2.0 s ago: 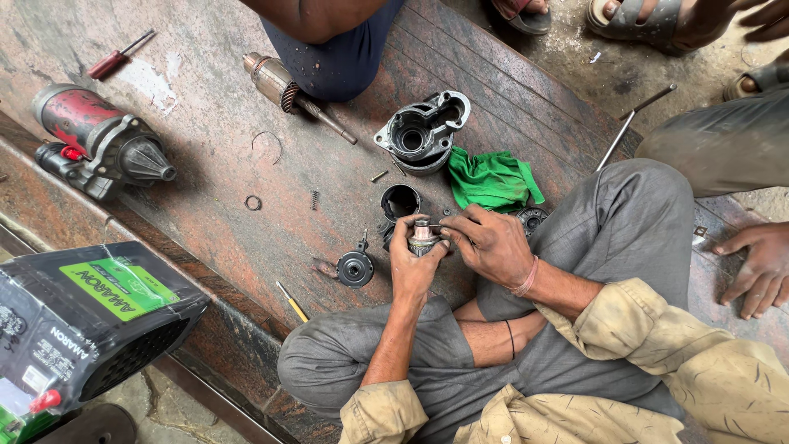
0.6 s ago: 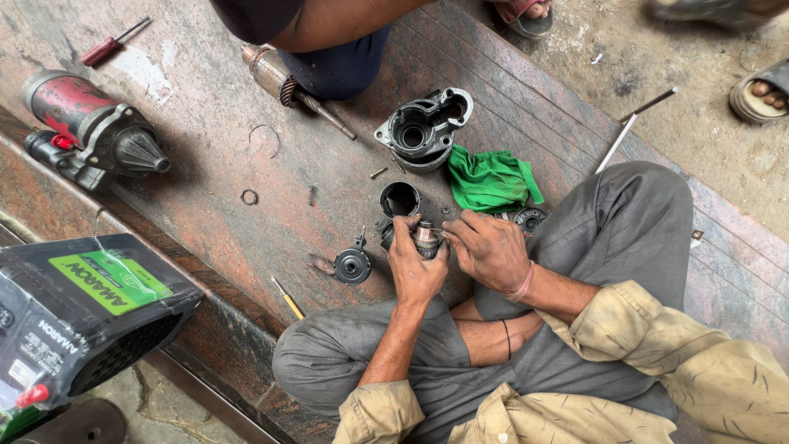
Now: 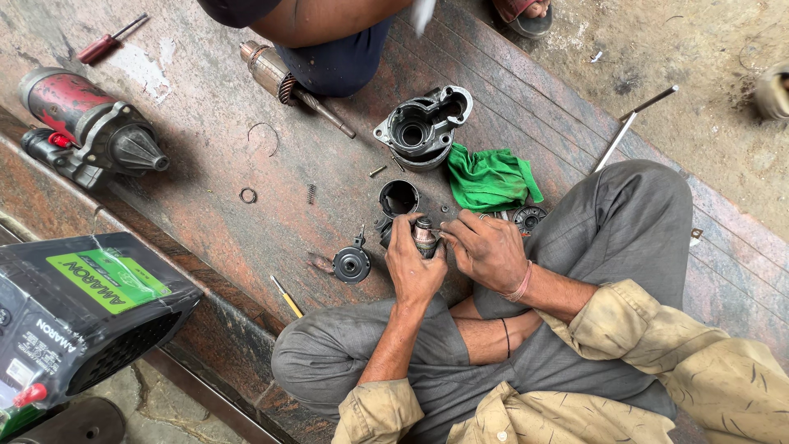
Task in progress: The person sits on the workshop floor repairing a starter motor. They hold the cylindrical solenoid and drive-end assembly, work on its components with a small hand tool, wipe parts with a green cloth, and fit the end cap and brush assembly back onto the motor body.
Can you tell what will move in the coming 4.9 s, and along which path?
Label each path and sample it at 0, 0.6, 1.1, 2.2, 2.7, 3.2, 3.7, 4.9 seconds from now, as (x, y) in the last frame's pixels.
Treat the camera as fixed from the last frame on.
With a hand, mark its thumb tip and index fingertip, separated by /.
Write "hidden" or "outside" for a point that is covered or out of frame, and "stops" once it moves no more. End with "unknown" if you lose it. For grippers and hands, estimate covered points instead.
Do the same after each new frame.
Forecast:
red hacksaw blade: (438, 231) (437, 230) (437, 229) (436, 228) (436, 226) (437, 226) (436, 226) (455, 221)
left hand: (441, 239)/(420, 217) (443, 239)/(414, 218) (443, 240)/(416, 217) (439, 235)/(418, 205) (439, 236)/(413, 217) (441, 241)/(415, 213) (441, 239)/(407, 205) (448, 237)/(412, 209)
right hand: (448, 241)/(446, 227) (447, 239)/(446, 227) (446, 239)/(446, 227) (442, 235)/(443, 223) (444, 235)/(445, 222) (445, 237)/(444, 223) (445, 237)/(443, 222) (446, 225)/(448, 215)

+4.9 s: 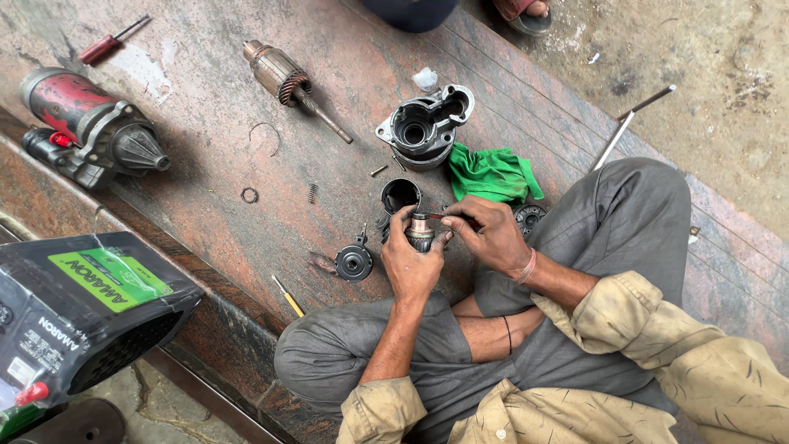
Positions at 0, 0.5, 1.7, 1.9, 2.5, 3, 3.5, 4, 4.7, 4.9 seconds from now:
small armature with copper commutator and bearing: (420, 234) (422, 229) (419, 219) (418, 220) (417, 222) (426, 240) (423, 230) (424, 225) (442, 236) (443, 244)
red hacksaw blade: (456, 220) (500, 155) (557, 155) (566, 155) (532, 163) (527, 154) (523, 145) stops
green cloth: (492, 174) (492, 174) (485, 181) (479, 178) (470, 177) (474, 179) (468, 179) (468, 172) (458, 205) (460, 206)
left hand: (449, 235)/(413, 208) (453, 231)/(418, 205) (448, 223)/(416, 199) (447, 224)/(414, 199) (435, 223)/(427, 196) (437, 233)/(446, 207) (444, 226)/(438, 199) (447, 228)/(437, 207) (458, 249)/(438, 195) (460, 255)/(432, 193)
right hand: (447, 223)/(449, 213) (500, 162)/(504, 155) (503, 201)/(517, 164) (494, 189)/(510, 175) (473, 206)/(517, 178) (513, 140)/(507, 123) (454, 164)/(485, 153) (460, 187)/(470, 171) (461, 217)/(461, 209) (456, 236)/(444, 225)

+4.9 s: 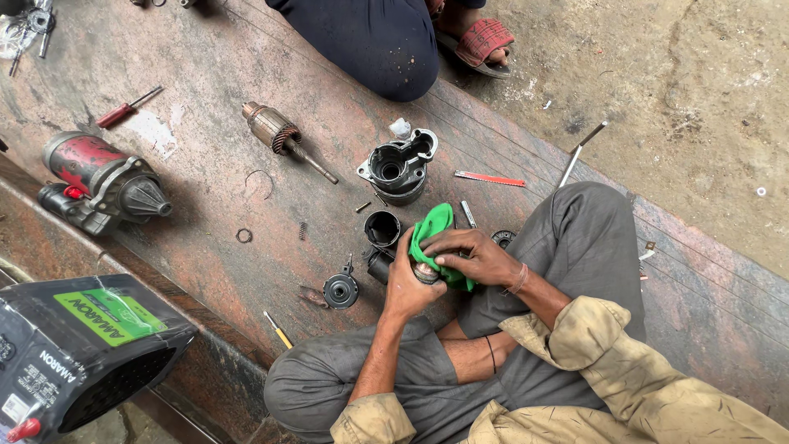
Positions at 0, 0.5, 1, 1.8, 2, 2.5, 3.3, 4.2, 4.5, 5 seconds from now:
green cloth: (434, 232) (434, 230) (448, 247) (434, 233) (435, 236) (439, 241) (438, 238) (428, 241) (453, 251) (445, 240)
left hand: (442, 281)/(413, 225) (441, 275)/(408, 226) (438, 273)/(397, 218) (438, 268)/(404, 212) (442, 271)/(409, 216) (442, 265)/(407, 218) (443, 262)/(406, 216) (439, 264)/(401, 218) (442, 265)/(397, 204) (440, 262)/(409, 218)
right hand: (436, 262)/(425, 253) (418, 259)/(416, 251) (444, 214)/(433, 214) (428, 260)/(419, 242) (425, 262)/(423, 246) (423, 269)/(432, 254) (427, 263)/(435, 247) (424, 262)/(429, 244) (458, 223)/(451, 220) (440, 251)/(433, 238)

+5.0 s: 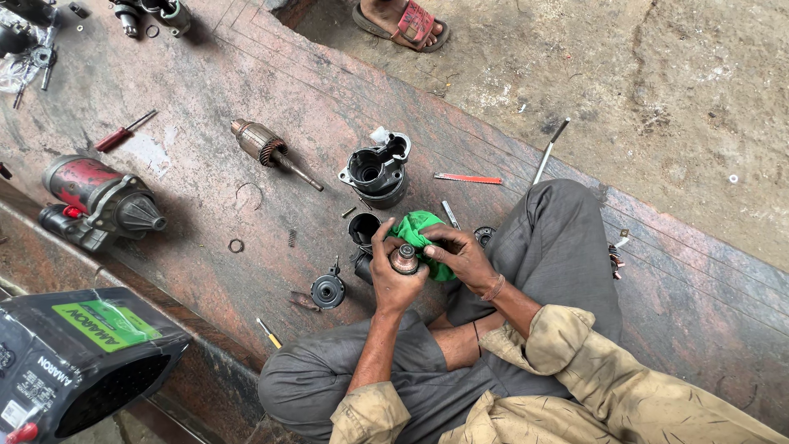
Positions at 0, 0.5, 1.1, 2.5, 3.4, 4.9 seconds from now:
red hacksaw blade: (469, 178) (469, 178) (469, 178) (469, 178) (459, 179) (434, 235)
left hand: (424, 260)/(391, 219) (424, 255)/(401, 244) (414, 255)/(398, 244) (415, 253)/(389, 240) (409, 254)/(403, 246) (384, 246)/(394, 245)
right hand: (422, 248)/(415, 237) (420, 260)/(418, 244) (417, 267)/(418, 248) (416, 252)/(422, 249) (462, 177)/(464, 170) (442, 237)/(440, 230)

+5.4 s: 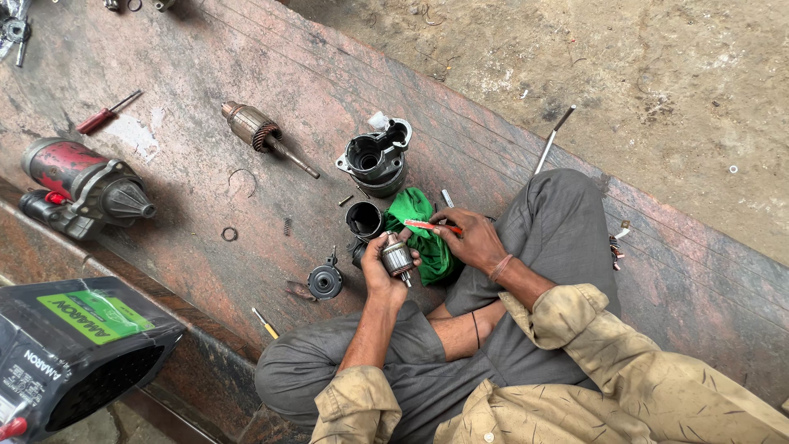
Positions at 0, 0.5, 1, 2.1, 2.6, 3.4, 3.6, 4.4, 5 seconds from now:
small armature with copper commutator and bearing: (396, 258) (407, 257) (416, 263) (408, 306) (407, 311) stops
red hacksaw blade: (434, 227) (455, 222) (458, 245) (445, 286) (440, 292) (437, 293) stops
left hand: (382, 235)/(395, 237) (408, 241)/(407, 235) (435, 260)/(411, 239) (428, 310)/(422, 284) (427, 316)/(417, 289) (430, 317)/(422, 291) (431, 317)/(423, 292) (426, 318)/(428, 295) (422, 318)/(435, 300)
right hand: (435, 231)/(436, 220) (457, 228)/(455, 214) (457, 250)/(456, 241) (452, 293)/(457, 275) (446, 300)/(449, 285) (442, 304)/(443, 290) stops

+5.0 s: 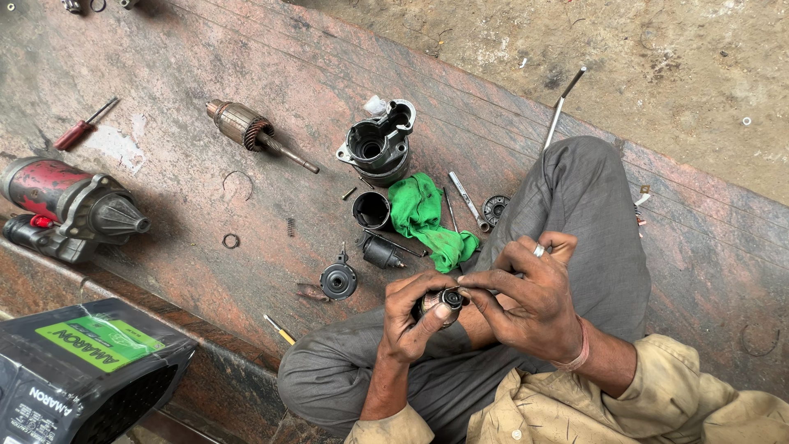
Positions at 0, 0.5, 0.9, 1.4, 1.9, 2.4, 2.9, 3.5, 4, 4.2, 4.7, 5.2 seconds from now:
small armature with copper commutator and bearing: (435, 306) (434, 306) (433, 305) (433, 303) (431, 305) (426, 305) (430, 306) (429, 309) (430, 308) (430, 307) (395, 277) (375, 261)
red hacksaw blade: (457, 286) (457, 285) (458, 284) (459, 281) (458, 284) (460, 283) (459, 284) (458, 287) (458, 286) (454, 285) (501, 211) (467, 206)
left hand: (449, 310)/(459, 290) (450, 309)/(447, 289) (446, 308)/(452, 287) (455, 306)/(443, 279) (453, 307)/(443, 283) (450, 308)/(438, 282) (455, 309)/(441, 283) (450, 313)/(446, 287) (453, 320)/(450, 290) (459, 315)/(446, 280) (426, 279)/(392, 240) (397, 252)/(367, 224)
right hand: (465, 297)/(464, 281) (467, 296)/(463, 282) (466, 294)/(463, 280) (465, 291)/(465, 277) (466, 294)/(464, 280) (469, 293)/(469, 277) (463, 294)/(464, 280) (465, 296)/(464, 280) (461, 295)/(462, 280) (458, 294)/(462, 277) (444, 212)/(443, 199) (412, 217)/(422, 211)

